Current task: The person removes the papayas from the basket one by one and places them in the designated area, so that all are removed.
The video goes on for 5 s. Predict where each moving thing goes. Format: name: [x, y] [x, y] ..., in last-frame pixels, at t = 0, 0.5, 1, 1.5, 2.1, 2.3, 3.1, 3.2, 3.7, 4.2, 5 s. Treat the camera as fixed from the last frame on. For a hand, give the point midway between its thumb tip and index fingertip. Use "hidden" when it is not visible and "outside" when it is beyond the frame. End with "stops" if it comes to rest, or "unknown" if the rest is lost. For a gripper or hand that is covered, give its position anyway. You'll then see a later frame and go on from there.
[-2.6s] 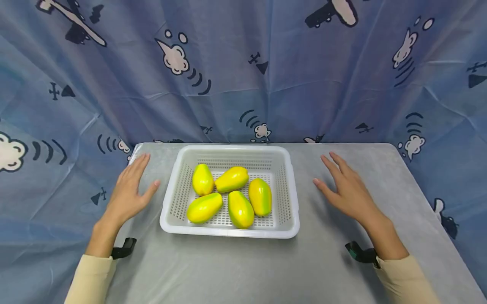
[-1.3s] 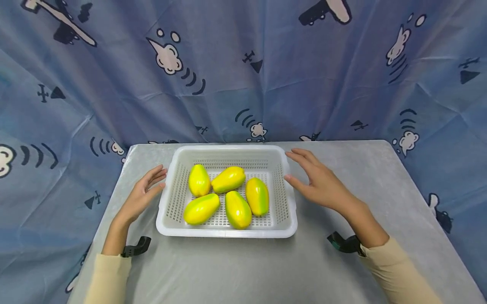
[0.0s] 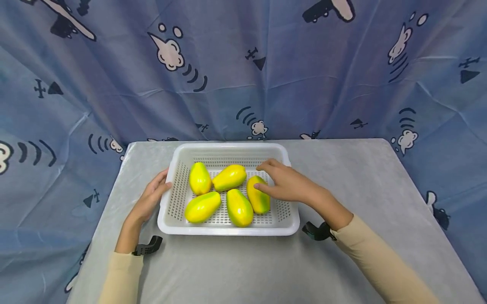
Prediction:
yellow-green papaya: [259, 195] [259, 195] [258, 195] [256, 196] [257, 194] [257, 192] [255, 188] [255, 187] [258, 184] [265, 181] [280, 174]
right hand: [264, 179] [262, 185] [256, 187] [251, 190] [255, 190] [256, 187] [255, 183] [257, 183] [260, 179] [268, 176] [285, 169]

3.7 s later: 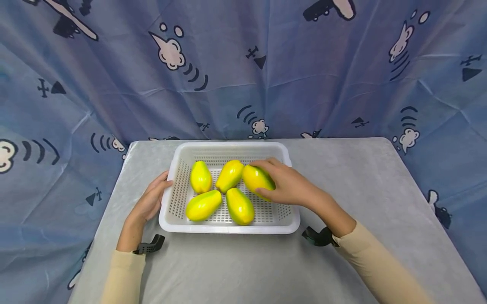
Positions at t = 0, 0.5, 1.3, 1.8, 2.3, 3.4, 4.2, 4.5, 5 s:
yellow-green papaya: [259, 182] [265, 180] [280, 173] [289, 169] [300, 165] [307, 168] stops
right hand: [261, 178] [268, 174] [285, 167] [296, 161] [308, 158] [318, 160] [315, 162] stops

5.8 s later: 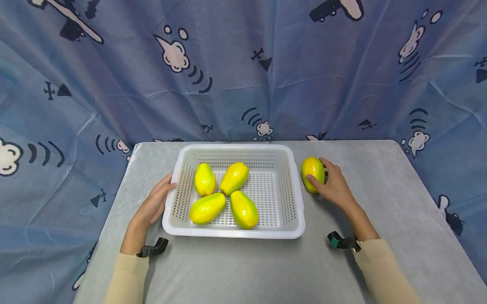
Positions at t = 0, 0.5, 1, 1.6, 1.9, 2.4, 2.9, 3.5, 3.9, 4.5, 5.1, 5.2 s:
right hand: [322, 167] [325, 167] [324, 167] [314, 165] [307, 165] [283, 174] [267, 180] [251, 186] [244, 192] [246, 203] [243, 208] [242, 208]

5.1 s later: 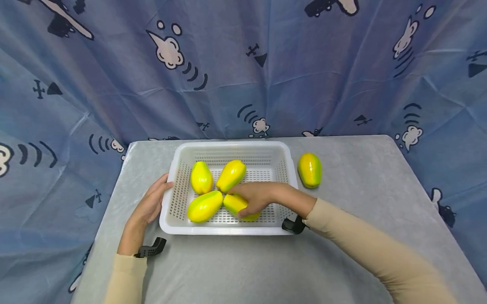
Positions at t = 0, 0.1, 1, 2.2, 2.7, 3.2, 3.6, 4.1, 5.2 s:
yellow-green papaya: [242, 208] [242, 208] [247, 209] [245, 200] [247, 198] [252, 194] [256, 191] [261, 189] [281, 178]
right hand: [240, 205] [240, 205] [246, 206] [248, 195] [250, 195] [255, 190] [260, 186] [266, 183] [290, 173]

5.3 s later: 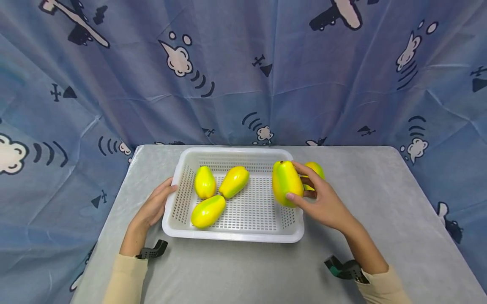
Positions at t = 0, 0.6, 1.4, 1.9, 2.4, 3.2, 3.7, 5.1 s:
yellow-green papaya: [288, 184] [297, 181] [318, 179] [323, 178] [333, 175] [341, 177] [340, 179] [337, 183]
right hand: [297, 179] [308, 176] [330, 172] [335, 172] [345, 170] [352, 171] [350, 173] [347, 177]

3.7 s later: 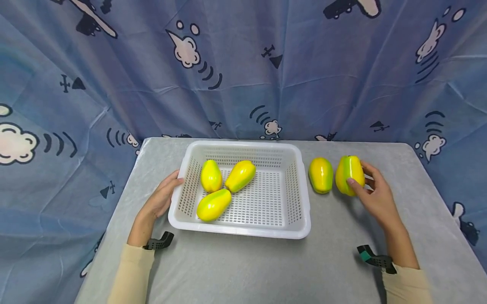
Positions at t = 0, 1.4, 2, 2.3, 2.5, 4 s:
right hand: [361, 170] [357, 174] [357, 174] [357, 174] [358, 175] [328, 168]

